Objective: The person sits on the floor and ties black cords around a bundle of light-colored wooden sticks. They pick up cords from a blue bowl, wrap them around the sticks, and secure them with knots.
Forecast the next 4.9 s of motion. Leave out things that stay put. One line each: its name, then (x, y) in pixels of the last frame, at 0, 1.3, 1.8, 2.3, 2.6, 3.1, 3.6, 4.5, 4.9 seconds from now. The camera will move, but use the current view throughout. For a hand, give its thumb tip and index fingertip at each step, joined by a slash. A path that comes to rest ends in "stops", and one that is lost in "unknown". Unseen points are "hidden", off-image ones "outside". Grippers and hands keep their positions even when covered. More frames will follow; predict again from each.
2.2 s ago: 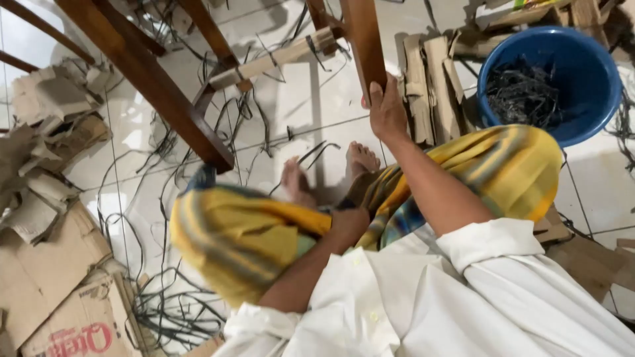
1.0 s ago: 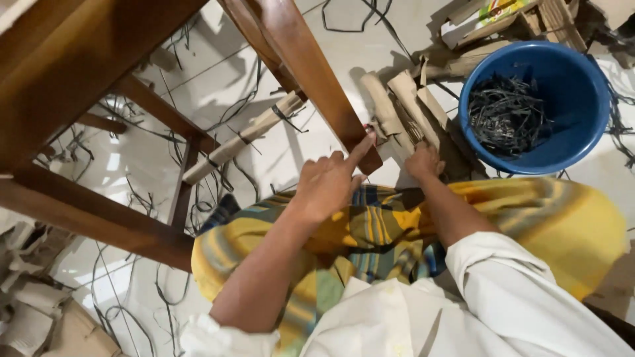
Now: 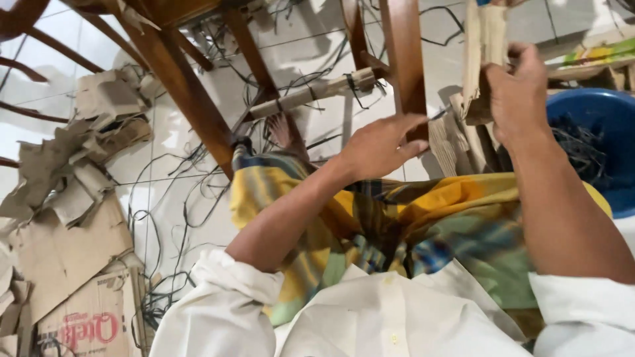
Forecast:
long folded cardboard strip: (485, 50) (431, 41) (435, 40) (403, 46) (397, 33) (392, 43) (377, 52) (383, 67) (388, 71)
blue plastic bowl of cords: (593, 151) (593, 151) (593, 151) (593, 151) (593, 151) (593, 151) (593, 151) (539, 142) (495, 132)
left hand: (426, 143)/(428, 119) (413, 87)/(416, 66) (380, 13)/(399, 23) (386, 54)/(379, 55) (409, 51)/outside (424, 58)/outside (400, 81)/(398, 20) (409, 84)/(399, 23) (394, 63)/(382, 15)
right hand: (485, 64)/(497, 49) (429, 74)/(406, 62) (418, 85)/(432, 75) (414, 86)/(442, 41) (406, 87)/(421, 49) (400, 125)/(421, 97) (387, 141)/(404, 101) (472, 175)/(477, 155) (442, 154)/(440, 162)

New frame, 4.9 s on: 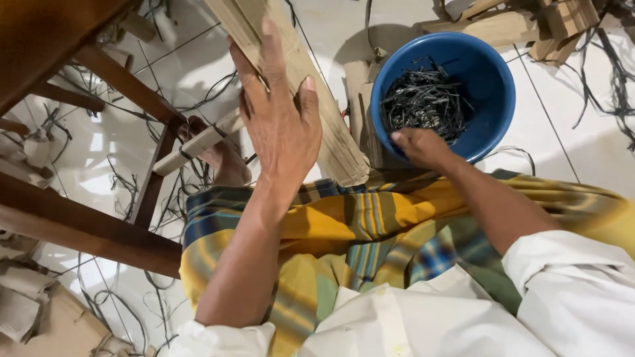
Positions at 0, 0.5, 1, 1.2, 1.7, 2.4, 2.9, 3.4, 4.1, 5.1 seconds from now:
long folded cardboard strip: (303, 79) (299, 76) (302, 75) (305, 71) (298, 69) (297, 79) (297, 79) (297, 79) (286, 86) (215, 151)
black cord: hidden hidden (406, 62) (430, 20) (384, 10) (262, 45) (282, 45) (289, 52) (284, 42) (288, 13)
left hand: (305, 77)/(263, 34) (314, 67)/(269, 43) (325, 73)/(275, 39) (322, 75)/(286, 39) (293, 74)/(286, 46) (237, 47)/(237, 37) (243, 33)/(246, 42) (262, 20)/(261, 14) (289, 51)/(229, 33) (271, 37)/(263, 23)
right hand: (394, 134)/(395, 139) (390, 96)/(391, 87) (407, 61)/(408, 61) outside/(461, 2) outside (286, 42)/(285, 34) (299, 19)/(291, 11) (275, 50)/(257, 42) outside/(321, 7) outside

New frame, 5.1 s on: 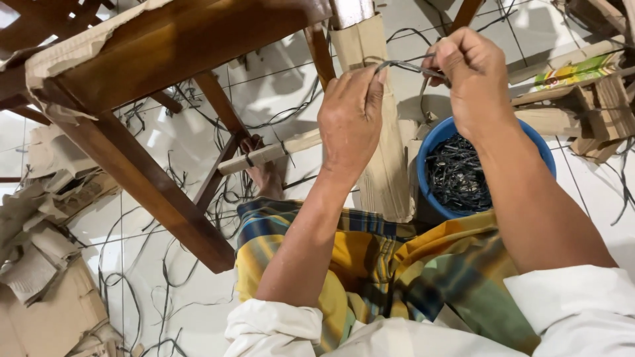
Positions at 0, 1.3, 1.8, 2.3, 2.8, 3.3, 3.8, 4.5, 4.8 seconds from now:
black cord: (397, 65) (387, 74) (377, 77) (380, 84) (376, 81) (378, 80) (371, 84) (388, 71) (385, 72)
left hand: (384, 78)/(380, 68) (380, 73)/(375, 92) (365, 73)/(350, 50) (387, 97)/(373, 87) (379, 91)/(370, 90) (369, 91)/(371, 91) (352, 114)/(345, 123) (369, 70)/(384, 72) (371, 63)/(383, 65)
right hand: (440, 43)/(436, 59) (388, 82)/(395, 67) (373, 80)/(384, 82) (381, 77)/(382, 94) (381, 71)/(387, 89) (389, 67)/(399, 74) (392, 70)/(403, 82) (393, 64)/(402, 88) (391, 71)/(406, 88)

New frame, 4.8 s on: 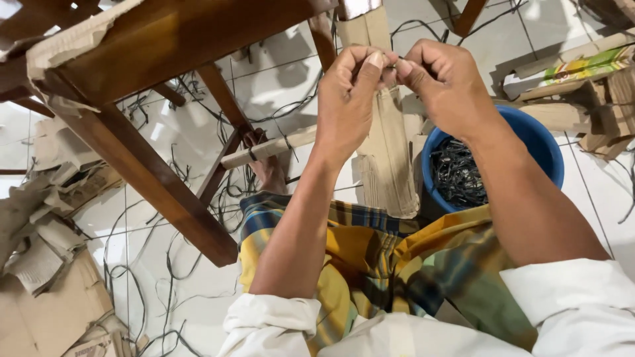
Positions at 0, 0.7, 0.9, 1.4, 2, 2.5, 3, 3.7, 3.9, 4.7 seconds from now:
black cord: (391, 67) (374, 76) (358, 82) (369, 80) (389, 74) (384, 71) (373, 67) (372, 65) (372, 64) (369, 70)
left hand: (377, 58)/(389, 60) (343, 63)/(350, 69) (339, 64)/(343, 74) (335, 62)/(341, 73) (365, 62)/(373, 67) (379, 77)/(381, 82) (372, 74)/(372, 84) (371, 87)/(346, 48) (371, 89)/(350, 45) (362, 82)/(348, 54)
right hand: (397, 66)/(412, 83) (385, 79)/(392, 92) (359, 93)/(363, 101) (370, 111)/(359, 112) (408, 65)/(411, 79) (405, 76)/(393, 76) (388, 68)/(379, 73) (379, 68)/(376, 69) (382, 66)/(379, 68) (378, 76)/(379, 81)

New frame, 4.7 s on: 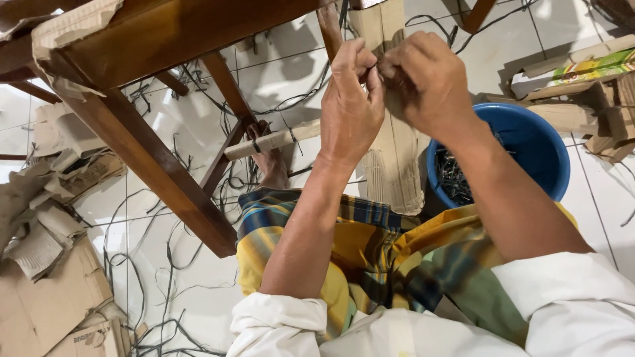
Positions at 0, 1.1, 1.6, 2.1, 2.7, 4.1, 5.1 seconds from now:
long folded cardboard strip: (393, 124) (393, 124) (393, 124) (393, 124) (406, 91) (392, 105) (390, 110)
left hand: (371, 71)/(359, 41) (380, 71)/(378, 64) (363, 77)/(366, 78) (360, 79)/(365, 84) (409, 113)/(370, 105) (421, 158)/(365, 135) (412, 160)/(387, 145)
right hand: (388, 65)/(390, 70) (392, 56)/(394, 68) (393, 51)/(399, 63) (420, 50)/(421, 53) (383, 165)/(408, 112) (376, 181)/(403, 146) (400, 176)/(402, 151)

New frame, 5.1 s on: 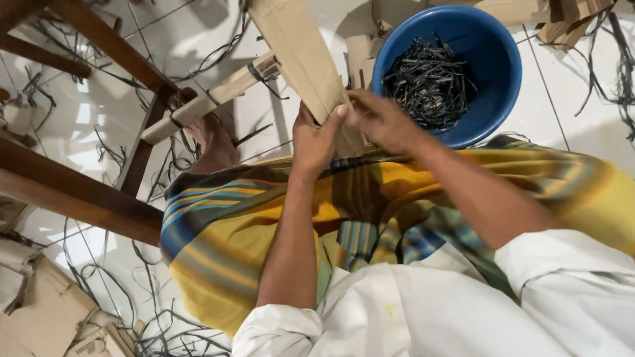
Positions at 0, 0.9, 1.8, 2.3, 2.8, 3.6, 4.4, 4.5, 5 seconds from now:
long folded cardboard strip: (300, 50) (304, 60) (306, 50) (301, 46) (300, 40) stops
black cord: hidden hidden hidden (439, 15) outside (338, 122) (276, 54) (281, 56) (285, 63)
left hand: (346, 104)/(320, 90) (344, 106)/(317, 91) (356, 103)/(328, 86) (346, 105)/(323, 93) (339, 99)/(280, 94) (301, 105)/(310, 117) (271, 57)/(283, 54) (268, 62)/(288, 48) (275, 76)/(294, 68)
right hand: (341, 124)/(338, 94) (451, 48)/(448, 53) (402, 76)/(400, 74) (486, 9)/outside outside (389, 31)/(372, 20) (353, 31)/(345, 21) (340, 34)/outside (334, 44)/(326, 58)

